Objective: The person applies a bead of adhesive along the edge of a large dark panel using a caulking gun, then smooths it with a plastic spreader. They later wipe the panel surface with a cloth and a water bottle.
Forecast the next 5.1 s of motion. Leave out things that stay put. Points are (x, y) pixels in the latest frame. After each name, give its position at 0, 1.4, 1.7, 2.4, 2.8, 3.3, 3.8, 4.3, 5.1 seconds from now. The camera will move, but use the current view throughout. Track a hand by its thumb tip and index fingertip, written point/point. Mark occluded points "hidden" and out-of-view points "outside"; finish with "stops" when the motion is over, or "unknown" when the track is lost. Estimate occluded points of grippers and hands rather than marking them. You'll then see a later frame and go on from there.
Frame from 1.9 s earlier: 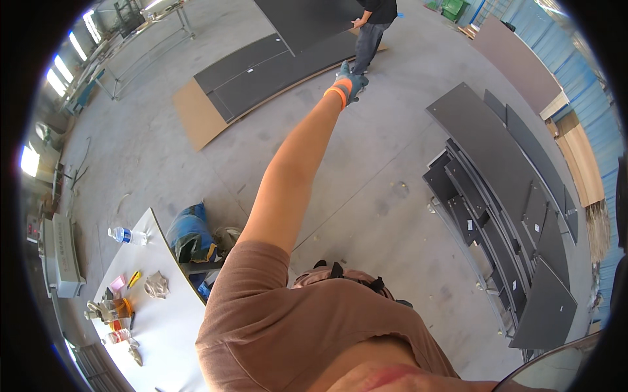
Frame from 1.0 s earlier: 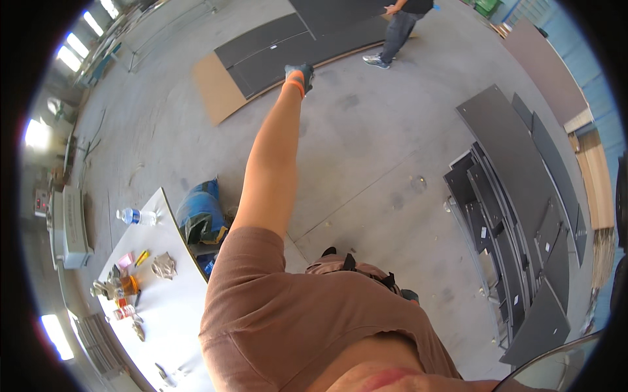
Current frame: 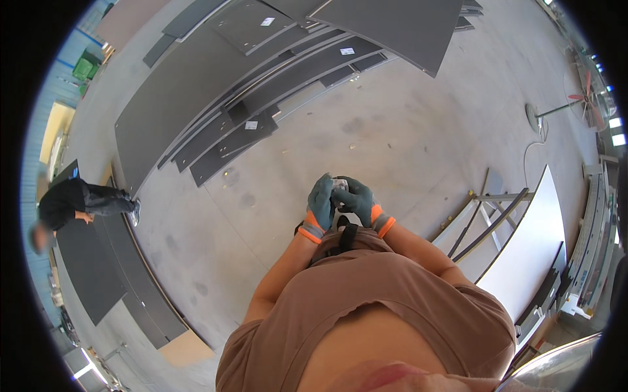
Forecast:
small crumpled grey-white rag: (339, 185) (388, 27) (369, 20) (297, 99) (256, 220) hidden hidden hidden hidden
left hand: (326, 178)/(339, 180) (343, 54)/(347, 58) (352, 59)/(351, 60) (290, 120)/(311, 111) (251, 231)/(248, 210) (227, 315)/(221, 307) (236, 361)/(228, 353) (229, 368)/(225, 362) (202, 361)/(195, 352)
right hand: (336, 190)/(333, 184) (391, 29)/(386, 25) (375, 22)/(367, 18) (299, 100)/(281, 92) (263, 218)/(234, 224) (230, 308)/(214, 329) (237, 354)/(224, 370) (230, 362)/(221, 376) (203, 353)/(193, 363)

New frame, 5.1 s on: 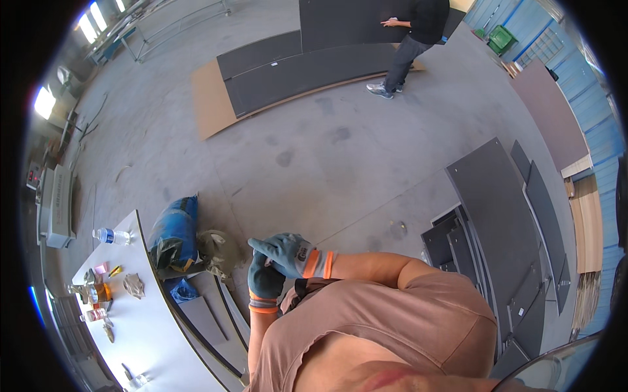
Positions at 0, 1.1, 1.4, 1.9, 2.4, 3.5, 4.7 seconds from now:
small crumpled grey-white rag: hidden hidden hidden (221, 293) (128, 327) (127, 310) hidden
beige cloth: (133, 285) (133, 285) (133, 285) (133, 285) (133, 285) (146, 296) (302, 318)
left hand: (257, 255)/(269, 242) (261, 244)/(272, 237) (260, 248)/(270, 240) (219, 290)/(220, 285) (130, 324)/(126, 326) (153, 291)/(153, 289) (293, 307)/(300, 306)
right hand: (270, 259)/(252, 239) (270, 253)/(254, 232) (270, 253)/(253, 238) (253, 291)/(229, 277) (200, 309)/(189, 299) (194, 304)/(187, 292) (310, 320)/(305, 307)

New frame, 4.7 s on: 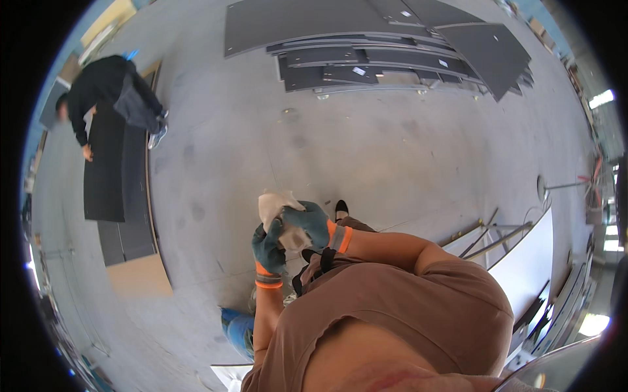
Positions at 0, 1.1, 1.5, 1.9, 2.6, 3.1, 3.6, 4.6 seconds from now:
beige cloth: (282, 216) (436, 107) (449, 101) (498, 89) (462, 53) (450, 42) stops
left hand: (273, 223)/(279, 217) (418, 99)/(416, 105) (439, 102)/(436, 106) (445, 83)/(444, 87) (425, 56)/(425, 60) (430, 61)/(430, 64) stops
right hand: (286, 209)/(277, 211) (435, 114)/(431, 113) (446, 102)/(444, 103) (495, 95)/(497, 95) (463, 60)/(462, 56) (453, 50)/(448, 44) stops

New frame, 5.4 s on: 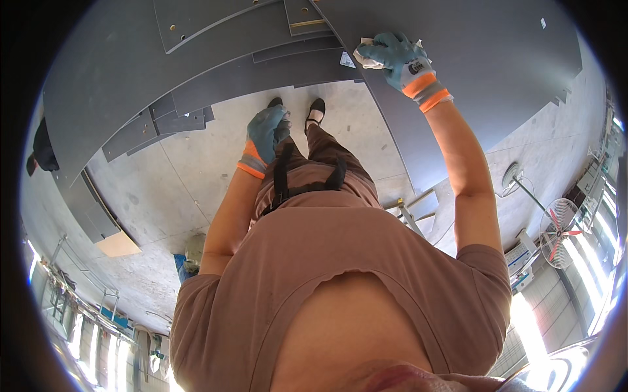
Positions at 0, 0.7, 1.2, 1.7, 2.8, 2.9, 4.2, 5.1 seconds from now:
small crumpled grey-white rag: hidden hidden hidden hidden (234, 336) (234, 336) (234, 336) (271, 345)
beige cloth: (368, 56) (391, 97) (327, 128) (297, 157) (307, 258) (308, 264) (257, 329) (257, 329)
left hand: (278, 110)/(283, 110) (280, 108)/(287, 109) (321, 128)/(310, 93) (288, 149)/(290, 131) (335, 225)/(323, 231) (335, 233)/(323, 238) (280, 321)/(280, 316) (277, 333)/(285, 328)
right hand: (385, 60)/(362, 53) (399, 99)/(385, 95) (330, 131)/(314, 126) (294, 151)/(285, 144) (316, 263)/(324, 247) (316, 269)/(324, 254) (260, 331)/(255, 327) (268, 343)/(271, 340)

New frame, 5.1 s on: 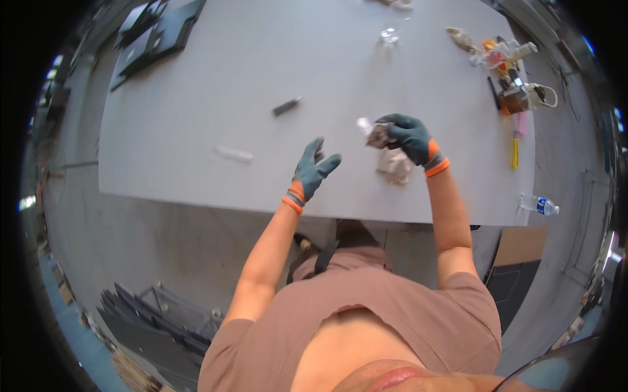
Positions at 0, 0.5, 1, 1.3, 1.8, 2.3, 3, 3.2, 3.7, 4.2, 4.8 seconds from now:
small crumpled grey-white rag: (376, 133) (228, 223) (295, 176) (368, 124) (412, 100) (413, 101) (274, 134) (209, 247) (175, 350) (188, 378) (194, 377)
clear plastic bottle with white cap, no label: (394, 25) (394, 25) (394, 25) (394, 25) (394, 25) (378, 20) (221, 307) (227, 334) (206, 348) (207, 366) (212, 374)
left hand: (335, 157)/(320, 141) (237, 214)/(239, 218) (285, 168)/(299, 164) (351, 128)/(347, 133) (413, 32)/(376, 9) (390, 16)/(371, 11) (219, 304)/(213, 303) (225, 331)/(220, 335) (197, 345)/(201, 348) (197, 366)/(206, 366) (202, 373)/(208, 370)
right hand: (388, 126)/(379, 122) (238, 213)/(237, 205) (301, 180)/(292, 176) (368, 125)/(364, 117) (410, 107)/(411, 98) (414, 104)/(412, 97) (277, 127)/(278, 125) (214, 239)/(213, 236) (180, 343)/(177, 343) (188, 371)/(192, 371) (193, 372)/(199, 372)

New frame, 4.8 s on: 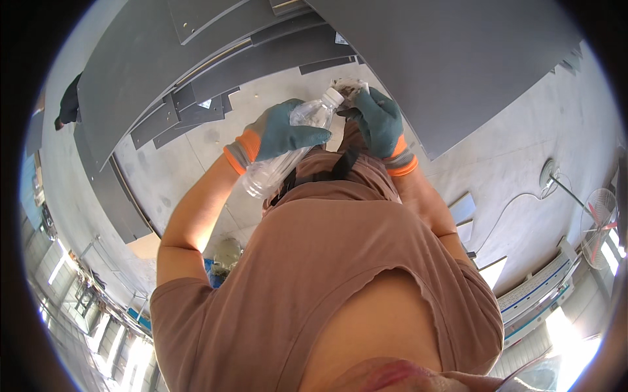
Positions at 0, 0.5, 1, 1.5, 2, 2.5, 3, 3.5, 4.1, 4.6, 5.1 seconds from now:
small crumpled grey-white rag: (349, 92) (374, 18) (365, 43) (328, 10) (353, 34) (321, 3) (348, 29) outside (330, 9) (367, 59) (360, 15)
clear plastic bottle with white cap, no label: (292, 143) (290, 92) (275, 89) (270, 90) (270, 89) (269, 87) (269, 89) (266, 85) (267, 88) (274, 91) (277, 85)
left hand: (321, 134)/(313, 117) (306, 85)/(286, 65) (287, 79)/(268, 65) (279, 79)/(261, 68) (280, 76)/(261, 67) (280, 73)/(259, 67) (280, 76)/(259, 68) (276, 71)/(260, 65) (280, 73)/(260, 69) (286, 77)/(266, 70) (287, 75)/(266, 65)
right hand: (358, 92)/(339, 90) (377, 25)/(373, 14) (370, 52)/(365, 41) (340, 13)/(330, 9) (365, 38)/(354, 35) (338, 4)/(324, 3) (359, 32)/(350, 31) (328, 8)/(317, 2) (348, 10)/(331, 11) (377, 69)/(367, 66) (368, 2)/(355, 7)

